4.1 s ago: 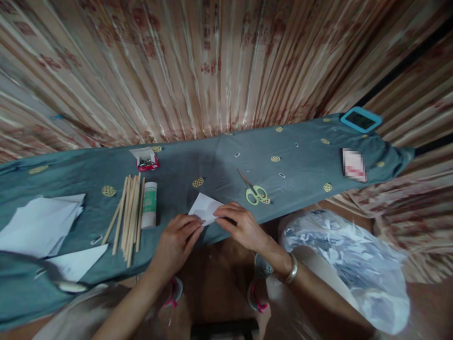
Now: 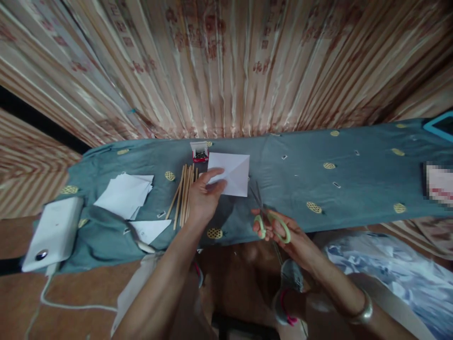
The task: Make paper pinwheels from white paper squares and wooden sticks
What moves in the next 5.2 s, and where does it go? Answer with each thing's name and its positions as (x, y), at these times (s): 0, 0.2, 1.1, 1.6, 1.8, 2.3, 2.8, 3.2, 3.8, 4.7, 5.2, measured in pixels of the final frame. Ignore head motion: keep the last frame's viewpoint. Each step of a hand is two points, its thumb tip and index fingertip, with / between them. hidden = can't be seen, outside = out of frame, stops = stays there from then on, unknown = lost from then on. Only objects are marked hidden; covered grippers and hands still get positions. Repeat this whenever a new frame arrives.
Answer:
creased white paper square: (228, 175) (229, 175) (238, 181) (239, 182) (239, 182) (240, 183) (242, 184) (243, 185) (244, 185) (242, 183) (241, 190)
scissors with pale green handles: (265, 215) (261, 221) (261, 223) (262, 225) (261, 224) (261, 225) (261, 224) (261, 223) (261, 223) (260, 226) (288, 203)
left hand: (226, 182)/(224, 172) (227, 184)/(225, 172) (234, 192)/(233, 179) (234, 192)/(234, 180) (234, 192)/(234, 180) (236, 193)/(235, 180) (237, 195)/(237, 182) (238, 196)/(238, 183) (238, 196)/(239, 183) (237, 194)/(234, 174) (236, 196)/(222, 167)
right hand: (272, 222)/(254, 216) (265, 233)/(249, 219) (262, 237)/(249, 223) (262, 239)/(250, 224) (261, 238)/(251, 224) (260, 238)/(251, 225) (260, 238)/(251, 225) (260, 237)/(252, 225) (258, 237)/(252, 226) (258, 242)/(250, 231) (281, 215)/(274, 203)

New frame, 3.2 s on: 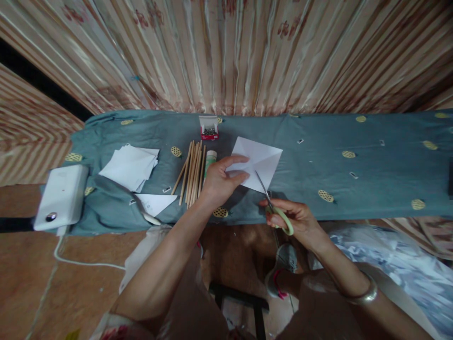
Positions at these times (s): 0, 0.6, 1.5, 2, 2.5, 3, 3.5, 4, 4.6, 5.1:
creased white paper square: (255, 164) (256, 165) (254, 162) (252, 170) (261, 193) (268, 166) (258, 159) (241, 149) (252, 155) (252, 157)
scissors with pale green handles: (271, 205) (271, 204) (270, 208) (302, 187) (297, 182) (302, 168) (290, 170) (269, 207) stops
left hand: (249, 175)/(250, 162) (249, 176)/(250, 163) (248, 173)/(246, 152) (247, 175)/(233, 144) (259, 191)/(253, 163) (274, 177)/(266, 165) (260, 163)/(251, 166) (240, 153)/(236, 159) (249, 160)/(245, 166) (249, 162)/(246, 165)
right hand: (269, 218)/(259, 206) (267, 218)/(260, 207) (266, 223)/(257, 212) (294, 198)/(286, 186) (280, 198)/(281, 184) (284, 176)/(286, 169) (270, 180)/(275, 171) (262, 220)/(255, 206) (264, 219)/(256, 210) (264, 218)/(257, 209)

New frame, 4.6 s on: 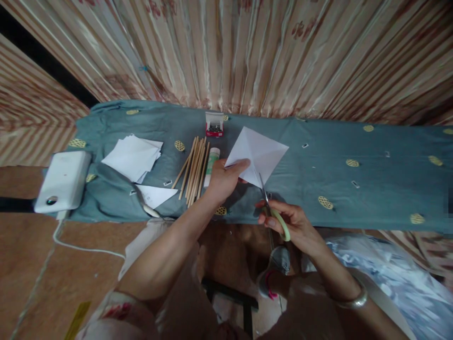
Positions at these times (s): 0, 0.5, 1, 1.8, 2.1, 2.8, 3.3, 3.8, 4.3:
scissors with pale green handles: (270, 208) (270, 207) (270, 207) (270, 206) (270, 204) (270, 204) (269, 203) (268, 204) (290, 192)
right hand: (262, 220)/(255, 210) (262, 219)/(256, 210) (263, 219)/(257, 210) (261, 219)/(257, 208) (261, 217)/(257, 209) (260, 216)/(258, 208) (259, 215)/(257, 207) (258, 216)/(255, 209) (282, 200)/(276, 194)

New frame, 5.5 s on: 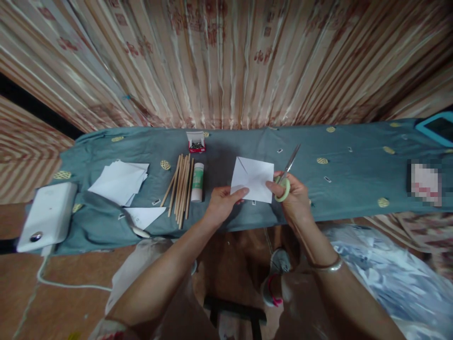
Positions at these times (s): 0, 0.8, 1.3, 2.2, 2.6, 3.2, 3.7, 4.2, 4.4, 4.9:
creased white paper square: (253, 179) (237, 171) (231, 165) (233, 168) (232, 168) (234, 167) (234, 173) stops
scissors with pale green handles: (285, 176) (266, 191) (254, 211) (253, 211) (252, 209) (254, 207) (257, 216) (252, 222) stops
left hand: (251, 189)/(246, 198) (231, 174)/(228, 179) (225, 170)/(223, 173) (226, 172)/(226, 177) (227, 172)/(225, 176) (229, 170)/(225, 173) (229, 177)/(226, 178) (224, 180)/(224, 182) stops
right hand: (265, 185)/(273, 178) (257, 197)/(254, 193) (250, 224)/(243, 218) (247, 223)/(243, 217) (246, 224)/(243, 216) (246, 222)/(245, 215) (247, 232)/(246, 224) (242, 240)/(241, 227) stops

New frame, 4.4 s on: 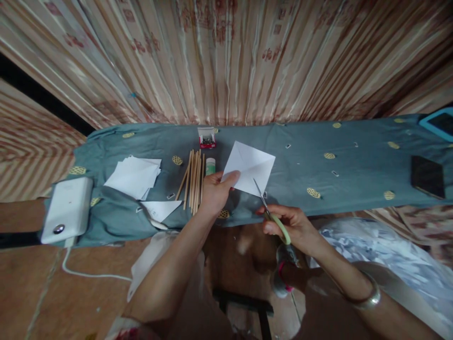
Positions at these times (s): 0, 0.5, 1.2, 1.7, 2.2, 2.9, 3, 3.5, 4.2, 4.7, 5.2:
creased white paper square: (248, 169) (250, 169) (252, 172) (254, 172) (254, 173) (253, 167) (254, 167) (245, 165) (267, 204) (265, 201) (275, 198)
scissors with pale green handles: (269, 212) (270, 213) (270, 211) (271, 211) (271, 210) (269, 206) (270, 206) (285, 209) (292, 182) (288, 183) (299, 183)
left hand: (240, 173)/(239, 177) (242, 173)/(240, 178) (244, 175)/(243, 181) (245, 176)/(244, 181) (245, 176)/(244, 181) (247, 172)/(243, 174) (247, 172)/(243, 174) (240, 169)/(236, 172) (262, 204)/(254, 207) (263, 199)/(257, 200) (254, 182)/(250, 188)
right hand: (261, 228)/(257, 218) (263, 229)/(259, 218) (264, 228)/(261, 217) (263, 227)/(260, 216) (264, 225)/(260, 216) (260, 223)/(259, 214) (261, 224)/(260, 215) (279, 214)/(272, 213) (277, 196)/(278, 183) (276, 201)/(279, 187) (287, 200)/(288, 189)

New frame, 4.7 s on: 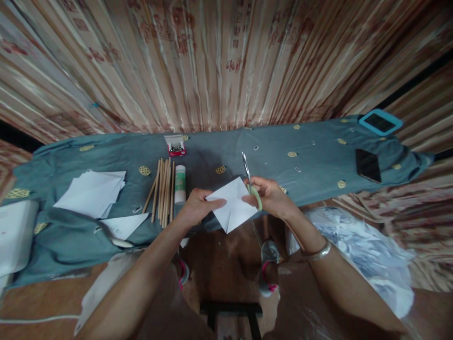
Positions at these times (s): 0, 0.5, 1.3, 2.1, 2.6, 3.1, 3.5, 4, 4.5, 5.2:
creased white paper square: (231, 204) (240, 200) (223, 174) (207, 168) (209, 168) (209, 168) (209, 168) (208, 168) (207, 168) (213, 172)
scissors with pale green handles: (251, 184) (259, 183) (245, 169) (225, 207) (224, 206) (225, 206) (224, 206) (225, 205) (226, 205) (228, 205)
left hand: (229, 203)/(225, 204) (219, 187)/(216, 193) (224, 181)/(221, 177) (211, 175)/(206, 174) (212, 175)/(207, 174) (212, 175)/(207, 175) (212, 175)/(208, 175) (211, 175)/(207, 175) (211, 174)/(206, 174) (213, 179)/(208, 176)
right hand: (240, 203)/(244, 189) (249, 200)/(252, 191) (229, 177)/(236, 175) (217, 216)/(219, 216) (217, 213)/(221, 214) (217, 214)/(221, 215) (217, 214)/(221, 214) (216, 218)/(221, 214) stops

